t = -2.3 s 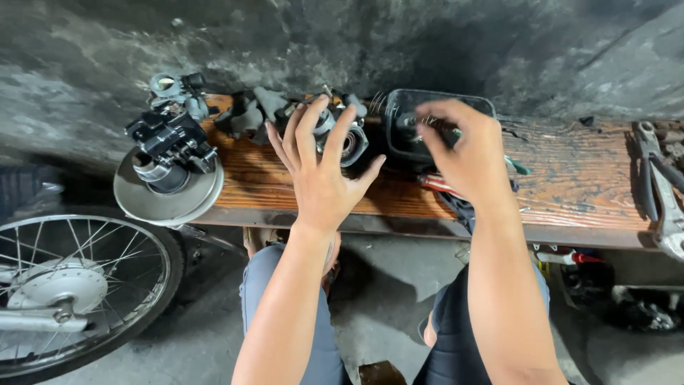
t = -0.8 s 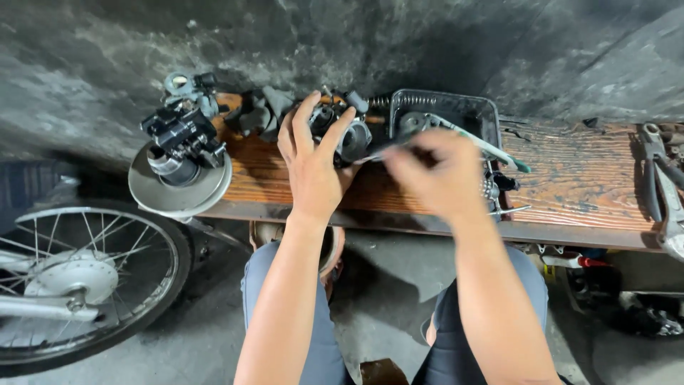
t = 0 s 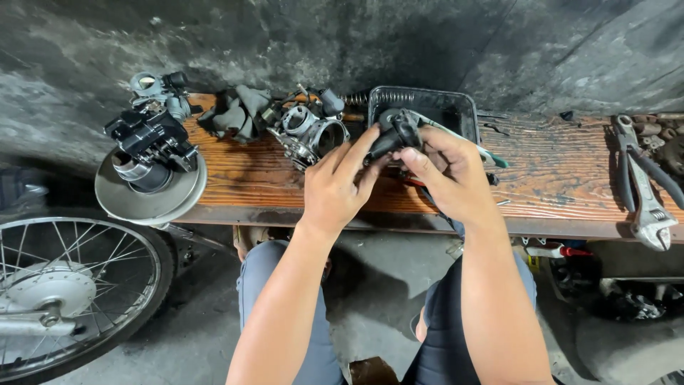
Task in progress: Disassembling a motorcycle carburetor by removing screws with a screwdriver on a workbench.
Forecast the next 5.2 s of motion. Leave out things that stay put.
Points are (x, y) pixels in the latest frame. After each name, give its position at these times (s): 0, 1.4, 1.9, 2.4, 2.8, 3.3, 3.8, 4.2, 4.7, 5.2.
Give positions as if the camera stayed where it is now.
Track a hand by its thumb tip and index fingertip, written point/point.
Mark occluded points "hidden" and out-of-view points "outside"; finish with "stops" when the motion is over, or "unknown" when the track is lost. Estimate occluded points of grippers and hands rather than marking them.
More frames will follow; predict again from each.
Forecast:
black diaphragm slide with needle: (394, 136) (283, 65) (270, 92) (270, 95) stops
screwdriver with stars-and-stripes handle: (415, 182) (415, 182) (415, 182) (415, 182) (414, 182) (426, 181) (446, 178) (470, 159) (427, 163) (416, 160)
left hand: (380, 155)/(378, 129) (276, 58)/(278, 41) (274, 102)/(277, 83) (290, 104)/(267, 62) (330, 172)/(315, 95) (368, 182)/(388, 166) (358, 167)/(372, 153) (354, 159)/(372, 161) (330, 148)/(311, 119) (297, 141)/(273, 107)
right hand: (408, 150)/(403, 143) (389, 128)/(386, 116) (331, 144)/(327, 121) (393, 150)/(389, 137) (427, 188)/(431, 173) (430, 191)/(431, 174) (451, 188)/(450, 171) (479, 171)/(475, 153) (443, 159)/(422, 164) (429, 159)/(448, 146)

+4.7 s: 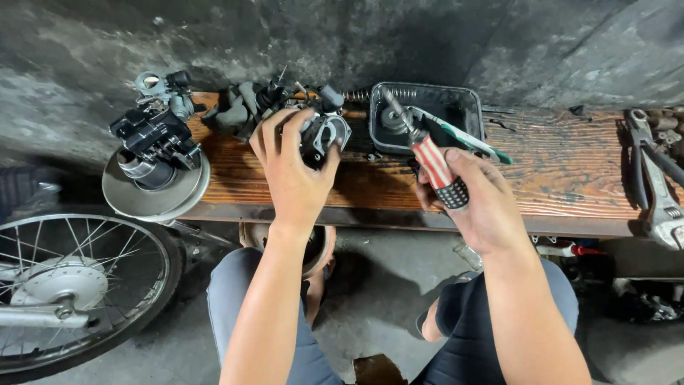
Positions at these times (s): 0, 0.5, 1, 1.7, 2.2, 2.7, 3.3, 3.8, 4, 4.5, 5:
screwdriver with stars-and-stripes handle: (430, 158) (416, 150) (405, 150) (392, 147) (389, 152) (384, 150) (385, 148) (386, 153) (389, 144) (392, 147) (393, 141)
left hand: (333, 144)/(313, 115) (299, 137)/(275, 104) (304, 147)/(294, 121) (329, 153)/(290, 130) (337, 148)/(293, 121) (334, 150)/(305, 108) stops
right hand: (447, 154)/(426, 160) (433, 154)/(453, 141) (433, 147)/(440, 145) (414, 153)/(420, 146) (413, 156)/(402, 160) (405, 163)/(401, 153) (408, 166)/(433, 133) (420, 154)/(436, 132) (405, 161)/(446, 128) (436, 146)/(439, 128) (401, 164)/(438, 125)

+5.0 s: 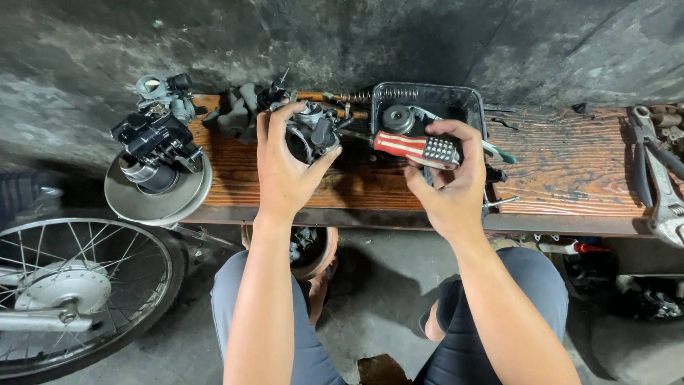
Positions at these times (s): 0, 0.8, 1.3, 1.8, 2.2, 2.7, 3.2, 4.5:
silver metal carburetor body: (313, 132) (314, 133) (314, 132) (314, 132) (317, 132) (326, 121) (330, 119) (319, 130)
left hand: (338, 148)/(303, 107) (339, 148)/(301, 110) (339, 148)/(302, 109) (340, 148)/(302, 110) (343, 138)/(326, 113) (351, 124)/(345, 123) (342, 118)/(337, 98) (322, 126)/(331, 125)
right hand: (403, 165)/(440, 126) (412, 158)/(442, 129) (408, 165)/(440, 126) (416, 154)/(436, 126) (419, 153)/(439, 126) (436, 148)/(435, 133) (435, 150)/(432, 136) (417, 156)/(432, 137)

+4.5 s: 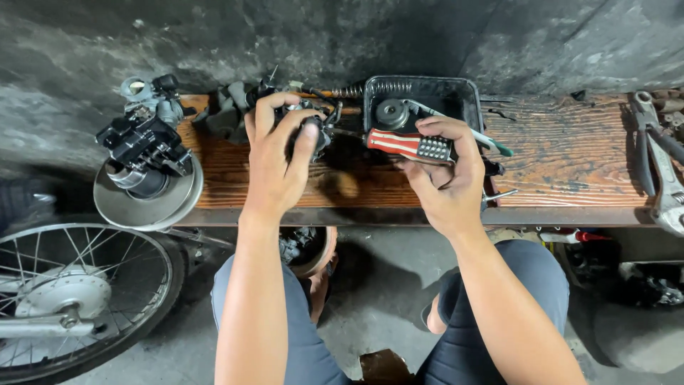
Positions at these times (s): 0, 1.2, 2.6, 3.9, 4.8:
screwdriver with stars-and-stripes handle: (390, 142) (391, 143) (390, 146) (388, 153) (388, 162)
left hand: (310, 125)/(320, 124) (329, 145)/(313, 121) (329, 142)/(313, 121) (331, 145)/(317, 123) (324, 161)/(312, 114)
right hand: (410, 154)/(425, 133) (401, 161)/(438, 127) (409, 155)/(431, 126) (408, 161)/(421, 148) (411, 159)/(417, 159)

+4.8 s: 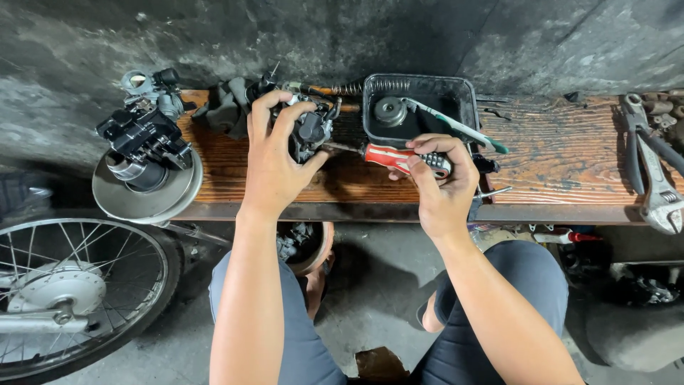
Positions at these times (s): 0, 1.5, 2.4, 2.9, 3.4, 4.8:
screwdriver with stars-and-stripes handle: (387, 156) (373, 153) (379, 153) (381, 163) (376, 161) (376, 149)
left hand: (324, 155)/(312, 109) (318, 144)/(293, 103) (327, 146)/(303, 111) (329, 139)/(308, 124) (328, 138)/(310, 117) (326, 133)/(303, 109)
right hand: (409, 153)/(415, 154) (401, 158)/(405, 154) (413, 155)/(405, 143) (411, 154)/(399, 164) (387, 177)/(390, 158) (393, 163)/(419, 131)

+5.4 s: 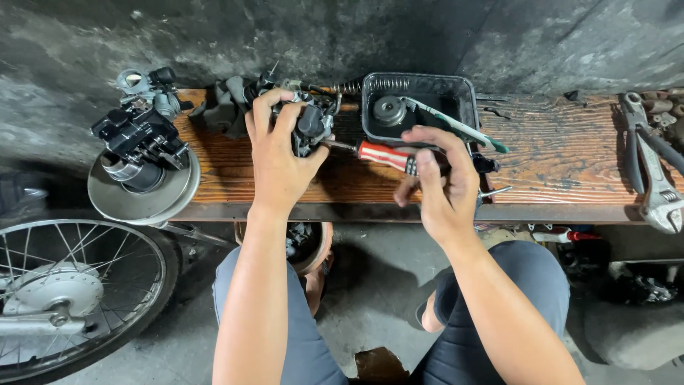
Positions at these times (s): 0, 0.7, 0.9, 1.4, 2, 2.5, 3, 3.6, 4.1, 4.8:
left hand: (328, 139)/(309, 112) (329, 138)/(308, 111) (329, 136)/(308, 112) (329, 137)/(308, 111) (331, 138)/(308, 111) (330, 137)/(308, 111) (329, 137)/(308, 112) (322, 144)/(309, 114) (316, 148)/(306, 114) (315, 144)/(303, 127)
right hand: (417, 160)/(412, 135) (410, 165)/(426, 136) (416, 168)/(414, 140) (409, 169)/(437, 129) (416, 165)/(435, 129) (393, 171)/(437, 124) (428, 157)/(421, 130) (424, 159)/(422, 134) (407, 166)/(432, 135) (393, 172)/(421, 136)

